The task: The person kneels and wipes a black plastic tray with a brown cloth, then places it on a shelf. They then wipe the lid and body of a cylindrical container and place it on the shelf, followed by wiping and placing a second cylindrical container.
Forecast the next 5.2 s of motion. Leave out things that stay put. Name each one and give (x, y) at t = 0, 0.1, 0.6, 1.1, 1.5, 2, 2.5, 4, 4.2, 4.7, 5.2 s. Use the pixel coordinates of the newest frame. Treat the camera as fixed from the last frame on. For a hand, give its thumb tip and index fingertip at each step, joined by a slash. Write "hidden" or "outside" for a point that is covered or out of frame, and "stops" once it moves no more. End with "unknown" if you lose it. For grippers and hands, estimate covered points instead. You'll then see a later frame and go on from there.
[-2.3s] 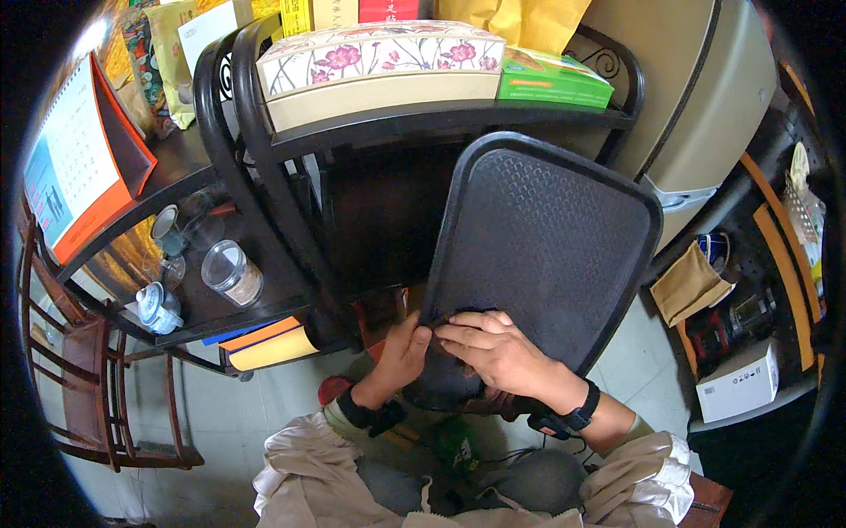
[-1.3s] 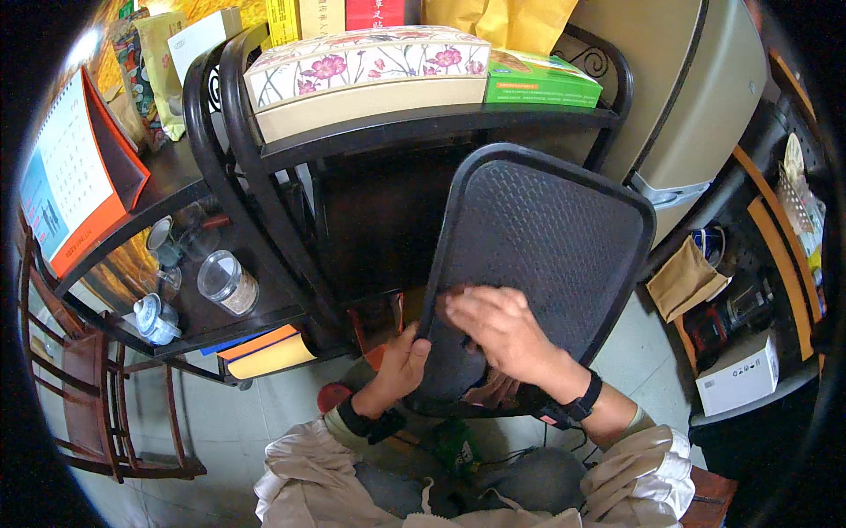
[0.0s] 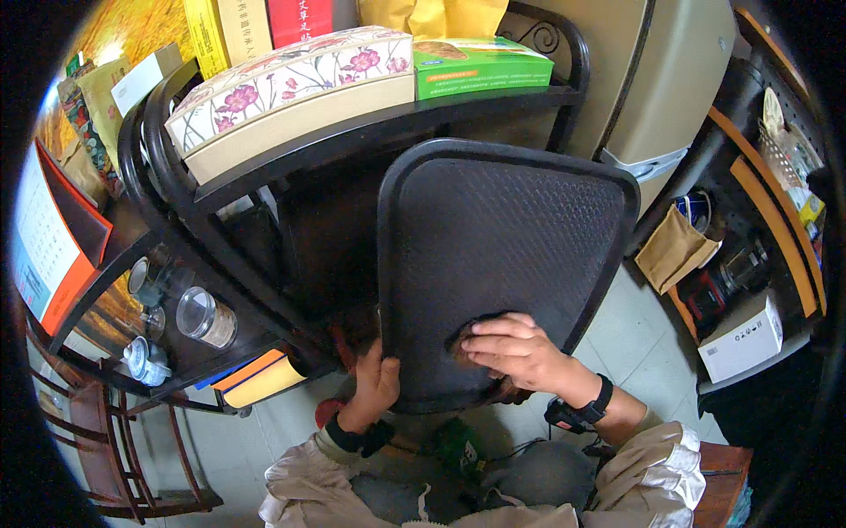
black plastic tray: (492, 267) (498, 267) (488, 277) (470, 268) (465, 270) (447, 246) (460, 255) (473, 264) (468, 256) (476, 205) (493, 122)
brown cloth: (478, 350) (493, 327) (491, 309) (563, 297) (571, 290) (548, 330) (610, 281) (609, 236) (559, 301) (582, 255) (558, 192)
left hand: (391, 359)/(382, 327) (392, 358)/(378, 329) (405, 364)/(397, 335) (393, 362)/(389, 333) (391, 367)/(388, 339) (371, 364)/(367, 331) (378, 360)/(369, 329) (389, 362)/(387, 331) (386, 368)/(385, 336) (381, 336)/(382, 298) (383, 267)/(385, 229)
right hand: (489, 367)/(471, 358) (500, 336)/(487, 318) (481, 256)/(484, 193) (598, 235)/(606, 183) (599, 254)/(602, 209) (559, 303)/(557, 278) (634, 225)/(616, 198) (673, 199)/(666, 186) (574, 276)/(572, 265) (551, 276)/(611, 227) (549, 218)/(562, 168)

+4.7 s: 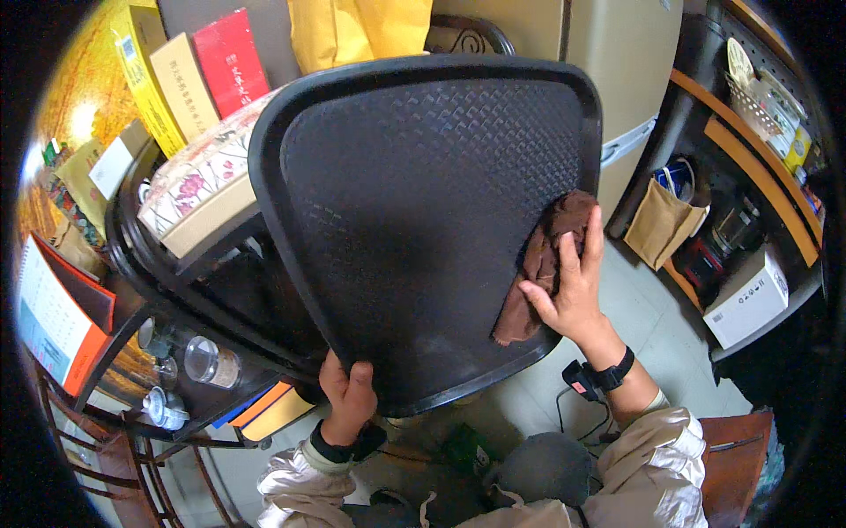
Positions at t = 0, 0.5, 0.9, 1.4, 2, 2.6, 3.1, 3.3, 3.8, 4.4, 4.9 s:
black plastic tray: (430, 227) (423, 149) (426, 130) (481, 160) (448, 153) (437, 147) (423, 167) (420, 175) (420, 162) (406, 158) (385, 166)
brown cloth: (542, 257) (494, 207) (405, 290) (390, 176) (391, 281) (425, 349) (375, 272) (390, 305) (423, 353) (448, 352) (444, 345)
left hand: (359, 362)/(357, 327) (346, 303)/(343, 267) (322, 302)/(349, 247) (357, 287)/(391, 246) (327, 299)/(373, 237) (335, 297)/(361, 248) (323, 288)/(359, 238) (321, 288)/(354, 243) (318, 289)/(348, 243) (322, 293)/(342, 243) (307, 285)/(321, 247)
right hand: (518, 282)/(564, 227) (495, 231)/(487, 186) (439, 328)/(398, 314) (437, 146)/(331, 79) (422, 311)/(378, 277) (444, 372)/(413, 355) (400, 292)/(362, 260) (412, 325)/(384, 299) (444, 371)/(422, 358) (459, 356)/(442, 346) (465, 360)/(438, 345)

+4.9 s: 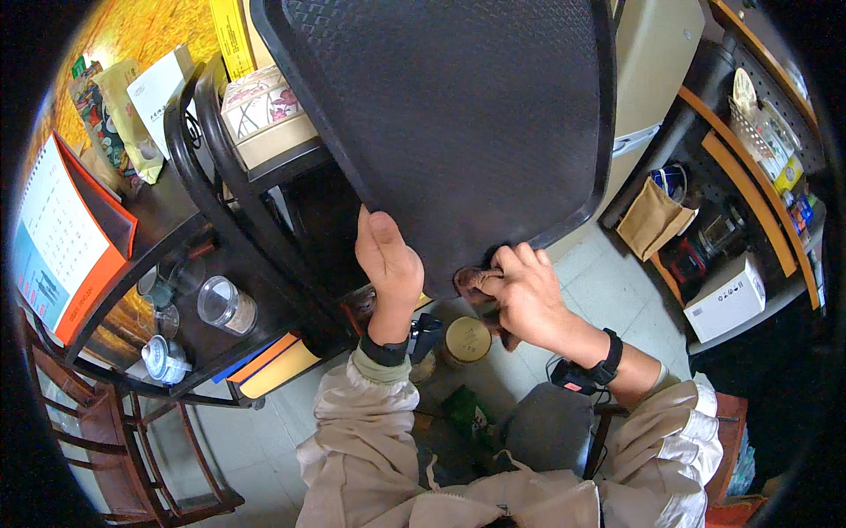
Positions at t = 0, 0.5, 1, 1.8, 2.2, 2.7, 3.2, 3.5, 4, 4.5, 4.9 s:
black plastic tray: (463, 119) (470, 115) (455, 121) (469, 108) (459, 104) (445, 91) (438, 84) (438, 84) (433, 93) (445, 99) (437, 85)
brown cloth: (478, 288) (472, 295) (548, 251) (659, 111) (577, 69) (567, 162) (584, 198) (594, 111) (580, 182) (568, 230) (580, 168)
left hand: (380, 211)/(384, 184) (388, 210)/(392, 186) (377, 209)/(380, 186) (389, 204)/(383, 182) (389, 213)/(384, 187) (381, 214)/(372, 194) (375, 210)/(365, 190) (387, 215)/(376, 197) (380, 218)/(369, 196) stops
right hand: (496, 302)/(474, 287) (489, 310)/(469, 297) (559, 262)/(542, 237) (678, 123)/(675, 92) (578, 117)/(570, 79) (584, 198)/(573, 184) (600, 224)/(586, 202) (610, 144)/(595, 113) (588, 207)/(585, 196) (576, 238)/(569, 219) (588, 186)/(580, 145)

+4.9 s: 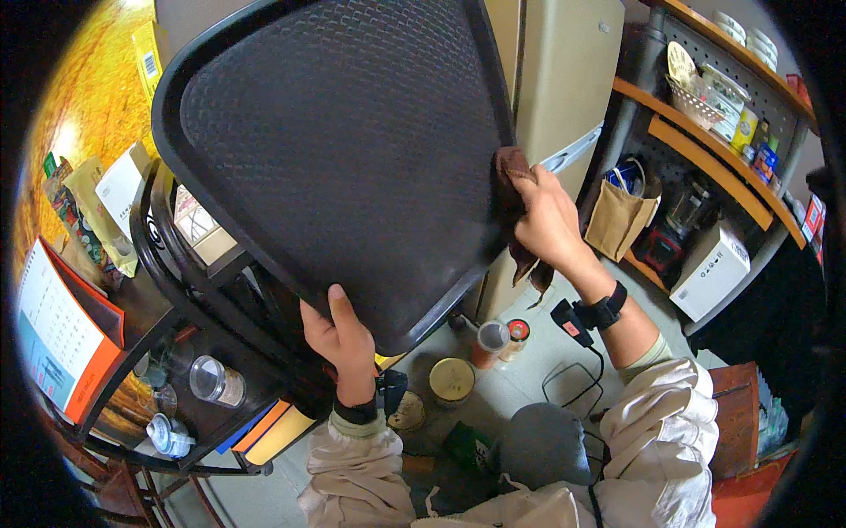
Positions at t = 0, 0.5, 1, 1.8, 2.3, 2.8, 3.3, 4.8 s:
black plastic tray: (357, 156) (355, 159) (371, 170) (381, 177) (397, 178) (389, 173) (369, 174) (378, 172)
brown cloth: (516, 198) (515, 261) (515, 174) (425, 270) (400, 308) (500, 256) (520, 243) (507, 270)
left hand: (331, 288)/(318, 265) (322, 288)/(313, 268) (331, 281)/(325, 259) (326, 282)/(335, 278) (338, 281)/(342, 253) (333, 285)/(335, 258) (311, 289)/(315, 264) (325, 283)/(326, 260)
right hand: (528, 213)/(512, 175) (523, 261)/(512, 243) (534, 202)/(517, 164) (437, 300)/(415, 265) (419, 334)/(397, 320) (513, 276)/(499, 257) (529, 274)/(518, 247) (522, 288)/(513, 278)

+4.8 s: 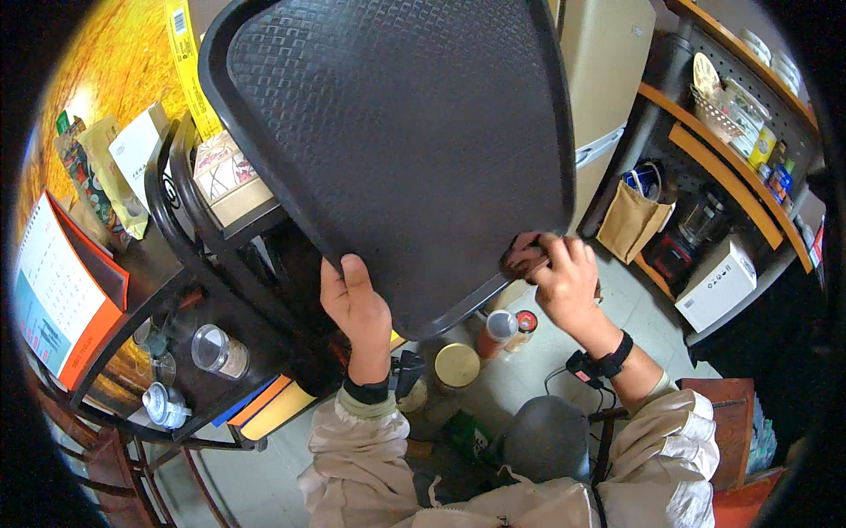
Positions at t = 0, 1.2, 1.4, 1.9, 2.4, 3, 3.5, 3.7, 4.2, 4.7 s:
black plastic tray: (410, 145) (380, 134) (374, 134) (393, 140) (404, 146) (458, 151) (590, 198) (607, 238) (602, 300) (613, 287)
brown cloth: (526, 257) (506, 255) (473, 281) (455, 288) (433, 274) (532, 291) (579, 245) (590, 279) (641, 321) hidden
left hand: (347, 253)/(348, 230) (334, 265)/(330, 237) (334, 263)/(333, 239) (354, 251)/(348, 225) (362, 254)/(364, 228) (402, 252)/(396, 232) (506, 286)/(499, 253) (529, 306)/(532, 263) (528, 285)/(524, 261) (508, 268)/(524, 267)
right hand: (540, 277)/(532, 266) (519, 285)/(509, 272) (490, 309)/(480, 294) (482, 314)/(466, 304) (460, 291)/(433, 283) (536, 309)/(529, 300) (577, 267)/(595, 198) (566, 261)/(625, 220) (673, 271)/(676, 265) (706, 303)/(696, 291)

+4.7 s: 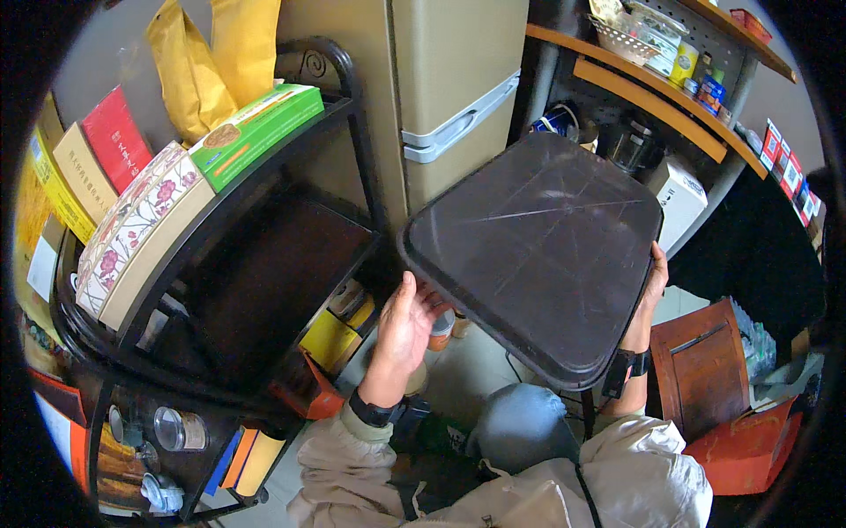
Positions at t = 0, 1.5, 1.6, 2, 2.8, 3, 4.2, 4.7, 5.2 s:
black plastic tray: (542, 251) (447, 247) (447, 250) (420, 266) (412, 262) (418, 259) (448, 261) (402, 280) (387, 272)
brown cloth: hidden (386, 277) (387, 277) (471, 234) (509, 191) (531, 201) (517, 186) (372, 246) (414, 220)
left hand: (405, 273)/(429, 262) (358, 291)/(370, 276) (358, 292)/(370, 277) (345, 296)/(362, 288) (300, 309)/(305, 293) (298, 312)/(303, 294) (324, 281)/(327, 255) (335, 279)/(337, 301) (304, 301)/(324, 291)
right hand: (654, 242)/(639, 232) (412, 296)/(386, 284) (412, 296)/(387, 282) (488, 229)/(472, 204) (523, 191)/(516, 173) (544, 181)/(540, 171) (510, 184)/(516, 176) (387, 258)/(358, 245) (421, 226)/(407, 196)

